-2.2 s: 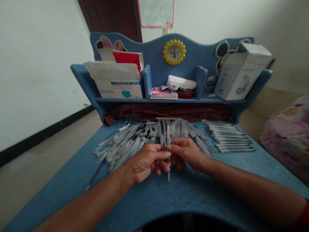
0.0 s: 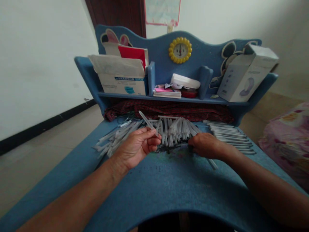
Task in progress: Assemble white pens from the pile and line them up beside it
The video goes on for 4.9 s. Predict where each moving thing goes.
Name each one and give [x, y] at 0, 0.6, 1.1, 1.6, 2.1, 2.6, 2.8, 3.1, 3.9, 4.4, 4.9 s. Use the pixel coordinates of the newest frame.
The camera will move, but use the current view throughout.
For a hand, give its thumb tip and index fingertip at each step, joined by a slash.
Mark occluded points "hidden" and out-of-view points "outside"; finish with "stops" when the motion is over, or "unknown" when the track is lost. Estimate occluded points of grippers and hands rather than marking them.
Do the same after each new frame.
translucent white pen barrel: [150, 124] [155, 129] [156, 131] [155, 130] [154, 130] [155, 130] [156, 130] [157, 131] [157, 133] stops
small black pen end cap: hidden [184, 139] [171, 149] stops
left hand: [156, 132]/[156, 133] [162, 138]/[160, 139] [165, 140]/[163, 142] [166, 140]/[164, 141] [166, 141]/[164, 141] [167, 141]/[165, 142] [167, 142]/[165, 142] [168, 142]/[165, 143] stops
right hand: [197, 147]/[194, 149] [187, 142]/[184, 139] [174, 154]/[174, 150] [171, 153]/[170, 149] [171, 153]/[170, 150] [171, 153]/[169, 150] [171, 153]/[169, 150] [171, 153]/[170, 151] [172, 153]/[171, 150] [172, 153]/[171, 150] [172, 152]/[170, 152]

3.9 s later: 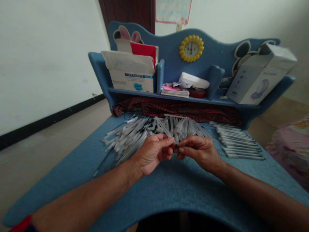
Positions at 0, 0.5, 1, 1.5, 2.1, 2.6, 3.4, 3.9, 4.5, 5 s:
right hand: [179, 151]/[179, 148] [179, 151]/[179, 148] [179, 150]/[177, 150] [181, 147]/[177, 146] [179, 145]/[177, 148] [174, 145]/[175, 149] [177, 144]/[175, 151] [175, 147]/[177, 148] [177, 144]/[177, 151] [177, 145]/[177, 151]

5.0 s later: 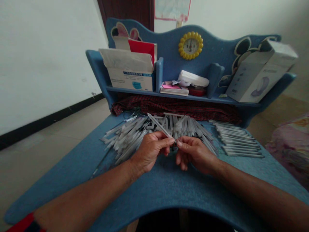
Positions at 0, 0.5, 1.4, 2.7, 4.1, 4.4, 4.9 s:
translucent white pen barrel: [161, 127] [164, 127] [163, 131] [181, 149] [184, 139] [185, 136] [186, 134]
small black pen end cap: [176, 142] [177, 145] [178, 145] hidden [199, 139] [204, 134] [204, 131]
left hand: [177, 141]/[173, 142] [177, 144]/[177, 144] [160, 123]/[159, 126] unknown
right hand: [176, 143]/[176, 149] [177, 146]/[178, 153] [178, 146]/[178, 153] [179, 155]/[173, 149] [182, 142]/[179, 140] [187, 136]/[183, 134] [188, 132]/[185, 133]

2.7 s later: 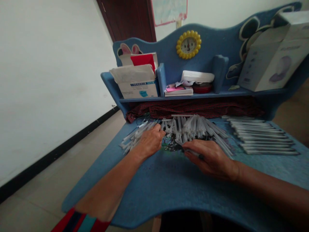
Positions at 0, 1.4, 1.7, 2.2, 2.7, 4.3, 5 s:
translucent white pen barrel: [188, 150] [191, 140] [192, 136] [193, 134] [195, 137] [192, 144] [195, 139]
small black pen end cap: hidden [207, 138] [211, 132] [212, 129] [203, 123] [193, 131] hidden
right hand: [187, 156]/[180, 150] [189, 143]/[186, 141] [192, 136]/[189, 134] [194, 132]/[192, 133] [191, 137]/[193, 144] [187, 146]/[191, 152] [192, 130]/[194, 139]

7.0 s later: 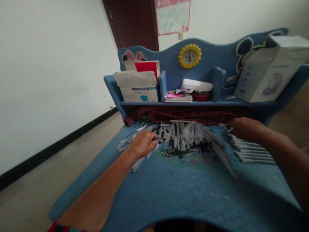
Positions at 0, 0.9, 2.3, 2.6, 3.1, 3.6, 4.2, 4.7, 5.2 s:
translucent white pen barrel: hidden [222, 163] [200, 167] [183, 160] [147, 125] [152, 128] [153, 129] [161, 134] [153, 127]
thin pen ink refill: hidden hidden [184, 137] [172, 128] hidden hidden hidden hidden hidden
left hand: [156, 142]/[156, 145] [161, 143]/[159, 145] [192, 166]/[191, 162] [187, 159]/[186, 161] [150, 125]/[150, 126] [155, 128]/[154, 130] [157, 129]/[155, 131] [163, 133]/[162, 136] [153, 125]/[154, 127]
right hand: [231, 131]/[228, 132] [217, 155]/[224, 159] [193, 160]/[197, 161] [179, 150]/[184, 154] [185, 166]/[190, 169] [187, 167]/[192, 169] [191, 160]/[196, 165] [183, 148]/[190, 155] [161, 132]/[170, 138]

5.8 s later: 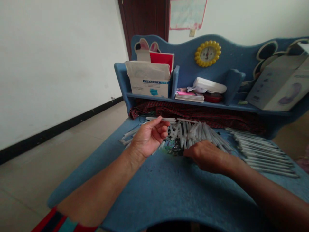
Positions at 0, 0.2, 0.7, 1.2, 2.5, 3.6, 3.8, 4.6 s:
translucent white pen barrel: [161, 120] [164, 122] [166, 123] [170, 127] [173, 130] [170, 129] stops
small black pen end cap: hidden hidden [187, 145] [191, 135] [191, 134] [189, 135] stops
left hand: [161, 118]/[163, 121] [164, 121]/[166, 123] [167, 122]/[168, 125] [171, 126]/[173, 129] [174, 129]/[177, 132] [176, 129]/[176, 129] stops
right hand: [194, 155]/[189, 159] [193, 155]/[190, 159] [187, 149]/[189, 146] [191, 140]/[192, 135] [189, 139]/[192, 134] [189, 133]/[191, 149] [187, 138]/[187, 141] [187, 135]/[188, 142]

